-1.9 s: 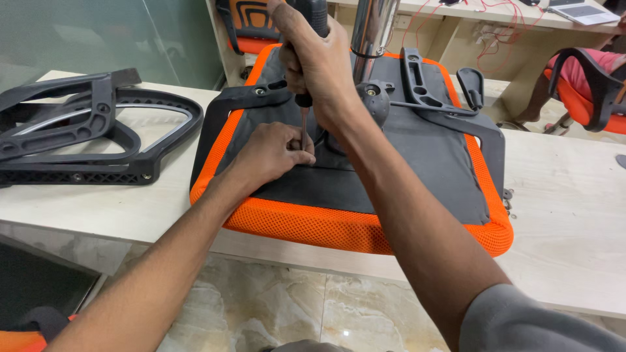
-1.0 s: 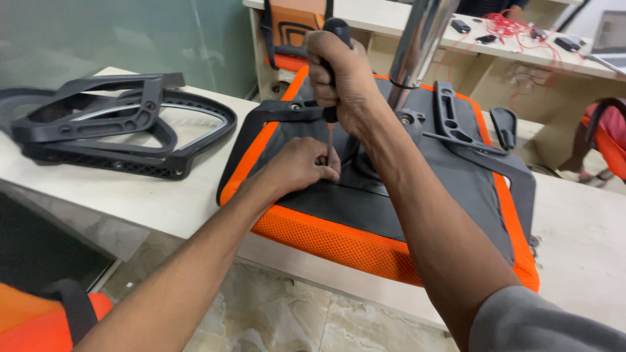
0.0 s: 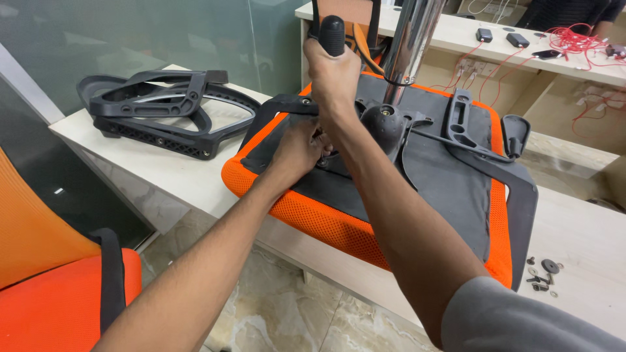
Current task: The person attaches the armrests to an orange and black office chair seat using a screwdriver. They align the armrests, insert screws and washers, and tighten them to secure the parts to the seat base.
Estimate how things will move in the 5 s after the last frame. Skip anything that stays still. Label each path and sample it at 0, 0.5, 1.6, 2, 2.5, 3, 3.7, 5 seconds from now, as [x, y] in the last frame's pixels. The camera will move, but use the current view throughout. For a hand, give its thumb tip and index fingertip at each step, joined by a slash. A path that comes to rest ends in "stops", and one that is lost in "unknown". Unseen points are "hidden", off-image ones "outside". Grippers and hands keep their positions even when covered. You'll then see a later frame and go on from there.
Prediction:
right hand: [309, 41]/[315, 58] [320, 19]/[321, 41] [321, 23]/[327, 40] [313, 26]/[317, 46] [322, 11]/[328, 42] [316, 13]/[317, 39] [324, 6]/[321, 34] [337, 2]/[331, 40]

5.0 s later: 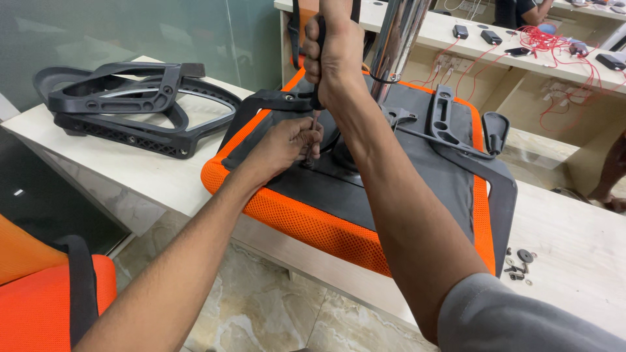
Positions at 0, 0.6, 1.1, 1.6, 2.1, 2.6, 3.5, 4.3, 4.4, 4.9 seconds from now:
black-handled screwdriver: [320, 82] [320, 81] [316, 82] [347, 87] [429, 119] [436, 114] [436, 117] [443, 118] [443, 118] [438, 120]
left hand: [322, 131]/[318, 143] [320, 131]/[320, 142] [322, 133]/[320, 145] [348, 137]/[338, 151] [412, 179]/[408, 179] [394, 198]/[399, 181] [394, 197]/[397, 179] [382, 179]/[399, 174] [382, 179]/[398, 174] [385, 182]/[404, 175]
right hand: outside/[318, 36] outside/[324, 32] outside/[314, 35] outside/[356, 28] [473, 27]/[432, 67] [495, 22]/[449, 68] [501, 26]/[446, 67] [512, 28]/[456, 70] [511, 26]/[454, 70] [501, 32]/[449, 71]

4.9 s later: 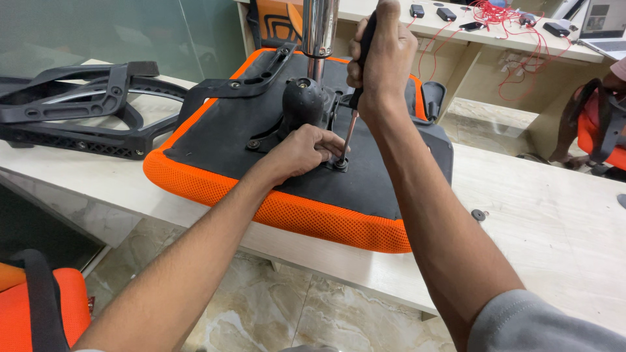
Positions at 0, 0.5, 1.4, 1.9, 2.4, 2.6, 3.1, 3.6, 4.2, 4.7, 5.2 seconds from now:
black-handled screwdriver: [359, 88] [353, 84] [357, 86] [353, 89] [343, 91] [349, 90] [339, 85] [347, 86] [355, 90] [340, 93] [353, 92]
left hand: [330, 156]/[348, 149] [347, 154]/[347, 157] [344, 154]/[346, 154] [357, 152]/[350, 151] [353, 147]/[350, 154] [346, 147]/[344, 153] [345, 148]/[344, 152] [347, 154]/[345, 158] stops
right hand: outside/[363, 40] outside/[352, 30] outside/[361, 28] outside/[337, 18] outside/[332, 42] outside/[349, 36] outside/[325, 34] [330, 11]/[334, 41] [336, 20]/[340, 46] [316, 29]/[324, 50] [337, 16]/[340, 45]

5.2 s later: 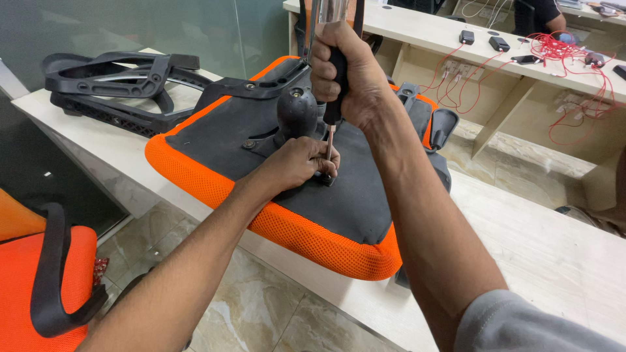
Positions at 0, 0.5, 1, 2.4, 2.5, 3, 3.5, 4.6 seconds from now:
right hand: [323, 25]/[326, 54] [332, 23]/[328, 52] [333, 24]/[325, 49] [335, 21]/[333, 46] [330, 19]/[317, 30] [319, 20]/[318, 56] [322, 17]/[321, 51] [333, 18]/[329, 48]

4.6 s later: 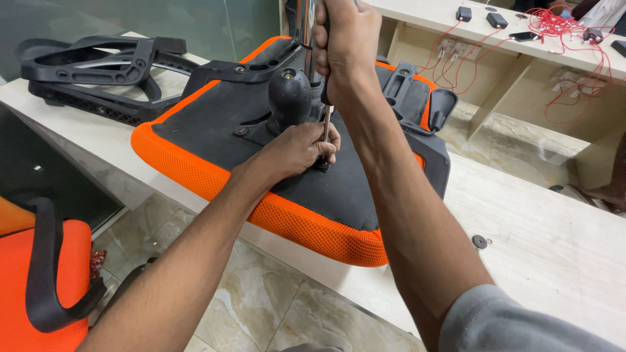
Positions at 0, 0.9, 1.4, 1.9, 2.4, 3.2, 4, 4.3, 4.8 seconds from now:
black-handled screwdriver: [328, 83] [326, 84] [329, 79] [337, 88] [360, 93] [322, 91] [319, 90] [321, 90] [331, 96]
left hand: [333, 146]/[331, 152] [333, 154]/[327, 155] [329, 161]/[324, 159] [332, 162]/[326, 158] [330, 161]/[330, 158] [337, 152]/[332, 155] [334, 153]/[329, 159] [335, 154]/[331, 159] [334, 158]/[331, 159]
right hand: outside/[324, 24] outside/[323, 29] outside/[324, 22] outside/[335, 24] [363, 26]/[362, 53] outside/[316, 31] outside/[312, 35] outside/[314, 33] [319, 51]/[318, 83]

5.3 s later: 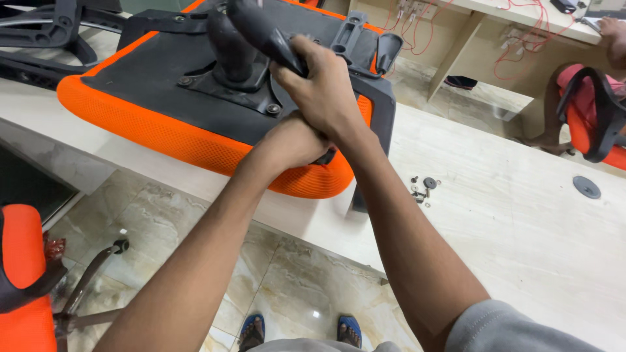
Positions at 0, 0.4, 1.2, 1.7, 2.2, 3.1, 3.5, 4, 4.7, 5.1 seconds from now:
black-handled screwdriver: [298, 66] [463, 146] [507, 229] [507, 229] [507, 228] [567, 268] [548, 273] [566, 237] [585, 237] [585, 237]
small pile of screws and washers: [424, 190] [424, 190] [424, 190] [436, 194] [470, 200] [511, 217] [498, 208] [498, 208] [494, 206] [516, 204]
left hand: [336, 136]/[328, 137] [458, 203]/[444, 196] [424, 216]/[420, 188] [413, 212]/[416, 189] [417, 212]/[414, 192] [435, 194]/[434, 182] [450, 214]/[444, 193] [505, 229]/[482, 187] [481, 225]/[480, 198] [488, 224]/[485, 210]
right hand: [277, 67]/[287, 60] [452, 149]/[453, 148] [463, 221]/[473, 199] [418, 192]/[419, 181] [458, 195]/[455, 193] [481, 204]/[480, 199] [538, 233]/[560, 216] [556, 251]/[560, 229] [476, 207]/[481, 186] [506, 198]/[504, 192]

